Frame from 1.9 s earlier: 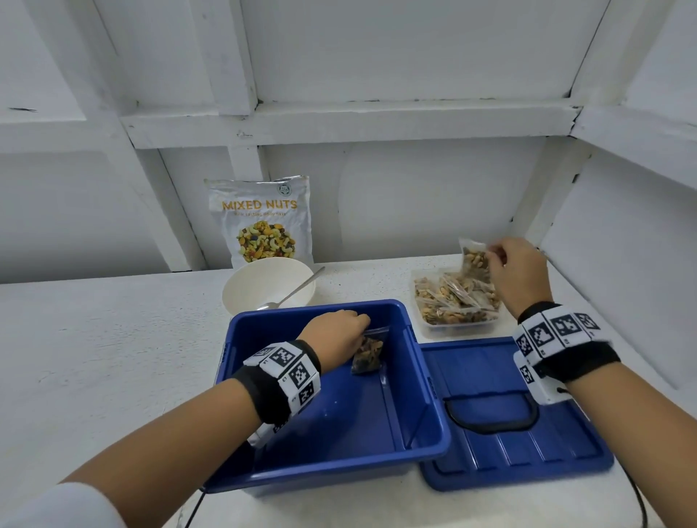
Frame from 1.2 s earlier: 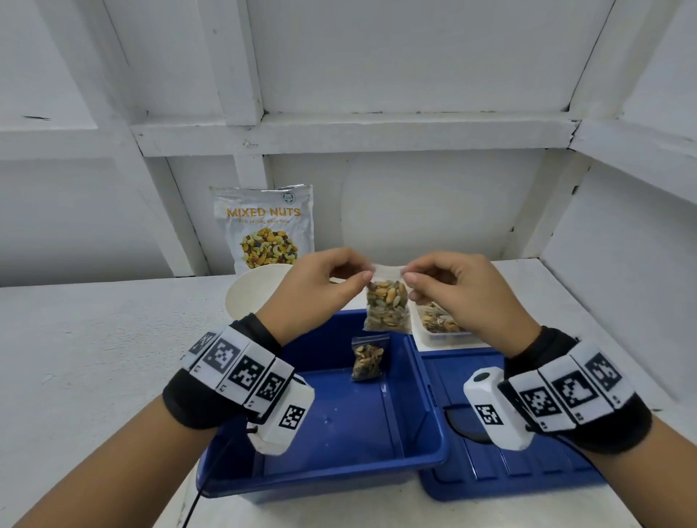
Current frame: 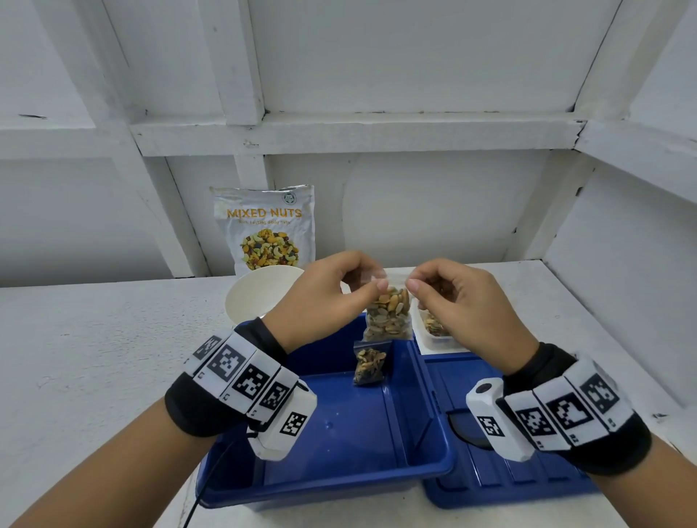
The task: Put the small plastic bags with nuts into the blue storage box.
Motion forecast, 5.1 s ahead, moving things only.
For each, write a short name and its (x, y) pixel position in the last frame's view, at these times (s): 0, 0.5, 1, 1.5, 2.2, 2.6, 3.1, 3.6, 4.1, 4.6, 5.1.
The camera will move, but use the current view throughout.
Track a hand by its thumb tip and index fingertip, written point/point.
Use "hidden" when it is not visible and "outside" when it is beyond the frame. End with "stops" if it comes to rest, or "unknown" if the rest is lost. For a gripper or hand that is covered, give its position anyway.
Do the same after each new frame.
small clear bag of nuts: (389, 310) (392, 314) (398, 329) (382, 370) (380, 381) (385, 376) stops
small clear bag of nuts: hidden hidden hidden (466, 297) (468, 287) (433, 282) (404, 297) (397, 301) (394, 314) (395, 321) (402, 336)
left hand: (384, 277)/(385, 279) (387, 280)/(387, 282) (399, 298)/(396, 302) (378, 345)/(378, 346) (372, 349)/(374, 349) (393, 271)/(392, 260) (390, 268)/(394, 270) (383, 271)/(391, 269) (388, 277)/(393, 282) (395, 286)/(398, 289) (400, 301)/(402, 306)
right hand: (406, 281)/(406, 286) (401, 285)/(400, 287) (402, 301)/(403, 309) (475, 299)/(474, 295) (481, 279)/(477, 281) (458, 249)/(455, 252) (436, 264)/(428, 264) (421, 278)/(419, 277) (414, 288)/(411, 287) (411, 293)/(409, 296) (407, 305)/(403, 311)

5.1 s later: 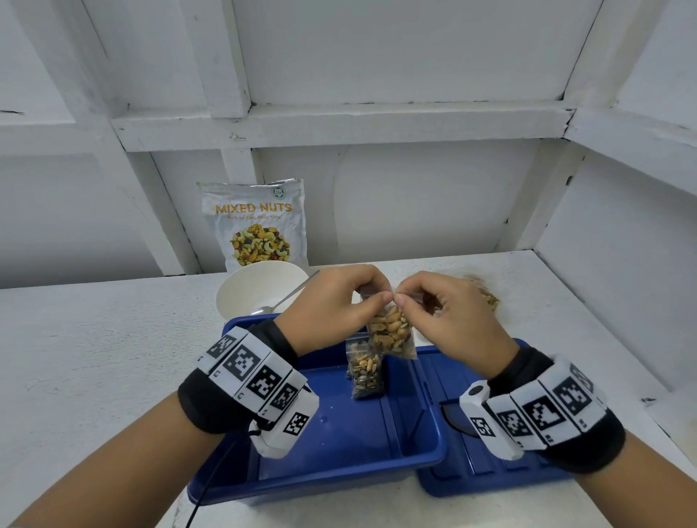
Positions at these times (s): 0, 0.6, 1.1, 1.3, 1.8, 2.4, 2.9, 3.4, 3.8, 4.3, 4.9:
small clear bag of nuts: (391, 328) (374, 380) (374, 390) (374, 387) (372, 394) stops
small clear bag of nuts: hidden hidden (476, 291) (456, 282) (399, 309) (383, 310) (384, 316) (383, 316) (383, 325) (382, 329) (386, 351)
left hand: (389, 293)/(392, 298) (374, 356)/(374, 357) (370, 360)/(371, 360) (367, 355)/(368, 357) (369, 275)/(379, 267) (370, 279)/(377, 281) (367, 281)/(375, 282) (378, 280)/(380, 280) (382, 283)/(380, 290) (383, 291)/(381, 297) (393, 324)/(389, 327)
right hand: (396, 297)/(392, 303) (463, 306)/(465, 296) (481, 276)/(479, 276) (471, 261)/(465, 261) (412, 279)/(404, 284) (405, 286)/(402, 283) (410, 286)/(408, 290) (404, 284)/(404, 290) (397, 290)/(398, 297) (392, 296)/(391, 301) (401, 327)/(394, 329)

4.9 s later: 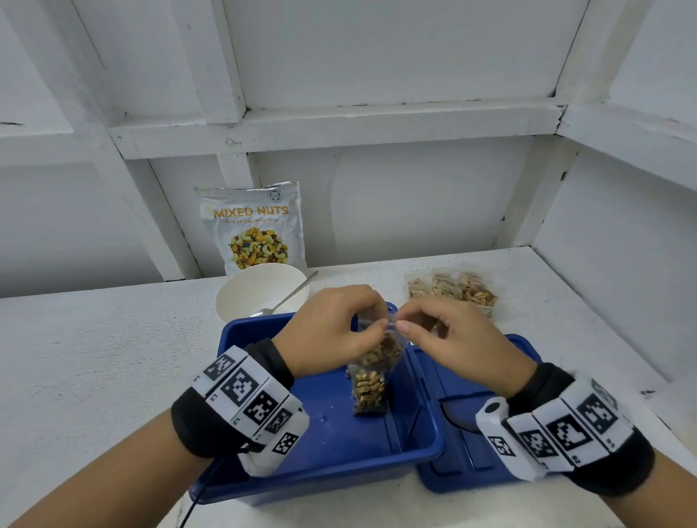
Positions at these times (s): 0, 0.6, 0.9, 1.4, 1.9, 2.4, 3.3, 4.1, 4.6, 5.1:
small clear bag of nuts: (380, 347) (384, 388) (377, 407) (378, 411) (357, 409) stops
small clear bag of nuts: hidden (444, 309) (447, 299) (422, 287) (374, 316) (346, 329) (348, 332) (355, 334) (360, 338) (367, 374)
left hand: (387, 321)/(384, 325) (388, 359)/(384, 361) (374, 379)/(371, 381) (370, 378)/(370, 380) (362, 307)/(362, 285) (345, 298)/(346, 303) (338, 297)/(335, 305) (351, 302)/(354, 305) (365, 306)/(362, 309) (381, 357)/(370, 358)
right hand: (395, 324)/(390, 326) (445, 305)/(449, 298) (457, 292)/(455, 295) (443, 257)/(441, 261) (397, 278)/(396, 286) (375, 291)/(371, 292) (375, 300)/(371, 302) (377, 303)/(372, 309) (370, 308)/(369, 315) (407, 309)/(396, 307)

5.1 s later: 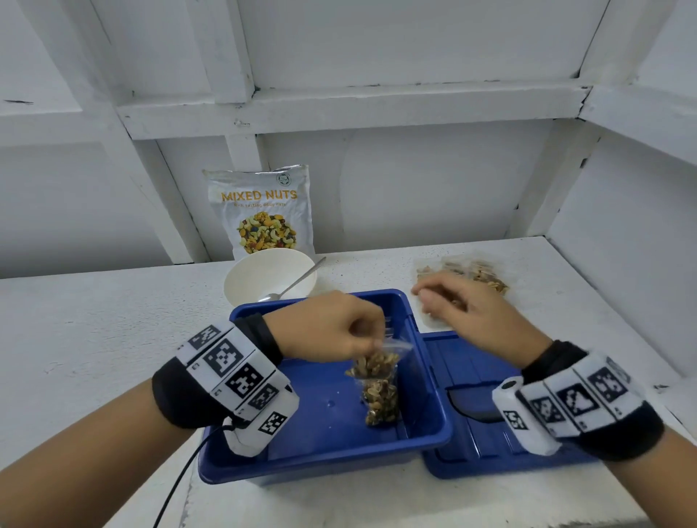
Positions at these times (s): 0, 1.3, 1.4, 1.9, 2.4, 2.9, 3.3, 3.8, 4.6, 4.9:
small clear bag of nuts: (376, 360) (382, 416) stops
small clear bag of nuts: hidden (416, 278) (392, 287) (337, 313) (326, 309) (312, 314) (326, 323) (332, 327) (337, 329) (336, 361)
left hand: (390, 343)/(379, 344) (368, 294)/(371, 284) (370, 278)/(372, 259) (327, 277)/(328, 284) (313, 277)/(318, 275) (305, 286)/(310, 293) (316, 290)/(318, 296) (327, 293)/(329, 298) (343, 304)/(339, 310) (338, 332)/(336, 334)
right hand: (417, 296)/(406, 294) (431, 254)/(427, 258) (407, 258)/(404, 262) (352, 276)/(346, 280) (353, 280)/(350, 288) (337, 289)/(332, 288) (342, 289)/(340, 296) (338, 295)/(336, 302) (403, 280)/(397, 277) (481, 294)/(475, 282)

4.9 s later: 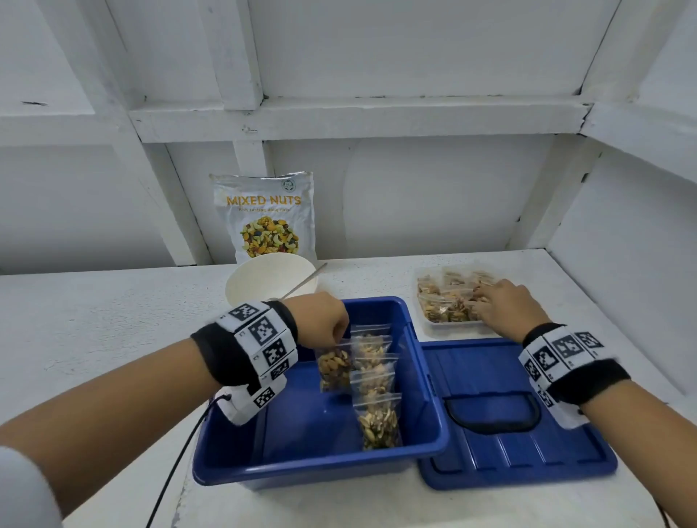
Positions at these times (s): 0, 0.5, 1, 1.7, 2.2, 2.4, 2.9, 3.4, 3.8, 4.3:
small clear bag of nuts: (334, 367) (332, 350) (336, 348) (304, 344) stops
small clear bag of nuts: (477, 305) (478, 304) (434, 285) (341, 306) (327, 291) (333, 300) (330, 299) (332, 306) (341, 312) (332, 342)
left hand: (337, 337)/(335, 340) (329, 321)/(327, 326) (334, 325)/(330, 329) (333, 276)/(332, 275) (316, 263)/(320, 265) (324, 266)/(326, 262) (323, 262)/(325, 268) (332, 267)/(330, 274) (343, 278)/(344, 280) (346, 313)/(341, 318)
right hand: (481, 305)/(474, 293) (487, 297)/(483, 301) (448, 260)/(441, 262) (357, 269)/(349, 274) (360, 269)/(353, 272) (360, 270)/(355, 275) (355, 274)/(354, 278) (350, 277)/(350, 281) (352, 277)/(352, 287) (407, 277)/(403, 272)

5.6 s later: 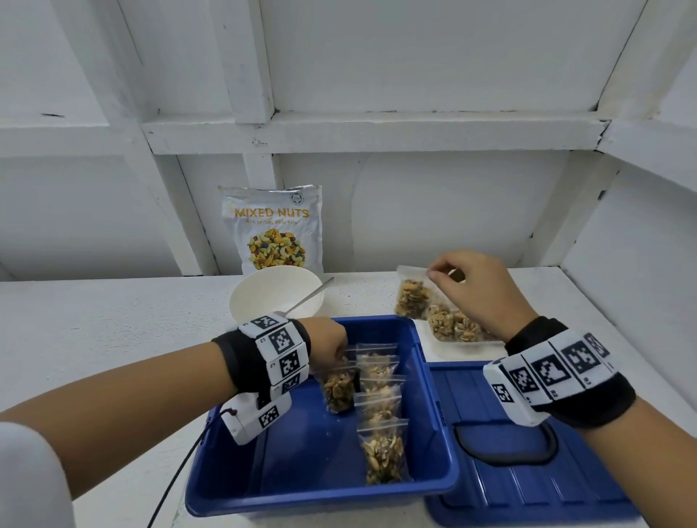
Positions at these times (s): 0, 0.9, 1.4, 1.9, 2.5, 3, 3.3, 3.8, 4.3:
small clear bag of nuts: (413, 294) (359, 324) (344, 316) (343, 317) (352, 327) (362, 339) (360, 359) (335, 398) (339, 408)
left hand: (333, 357)/(333, 359) (349, 286)/(352, 288) (332, 279)/(335, 284) (336, 285)/(339, 293) (347, 295)/(350, 300) (362, 308)/(359, 312) (367, 329)/(364, 334) (334, 367)/(332, 373) (348, 375)/(344, 370)
right hand: (432, 268)/(427, 273) (377, 284)/(371, 297) (375, 290)/(371, 296) (370, 296)/(367, 293) (365, 298)/(363, 298) (370, 311)/(369, 320) (398, 298)/(392, 299) (482, 318)/(469, 300) (467, 298)/(463, 300)

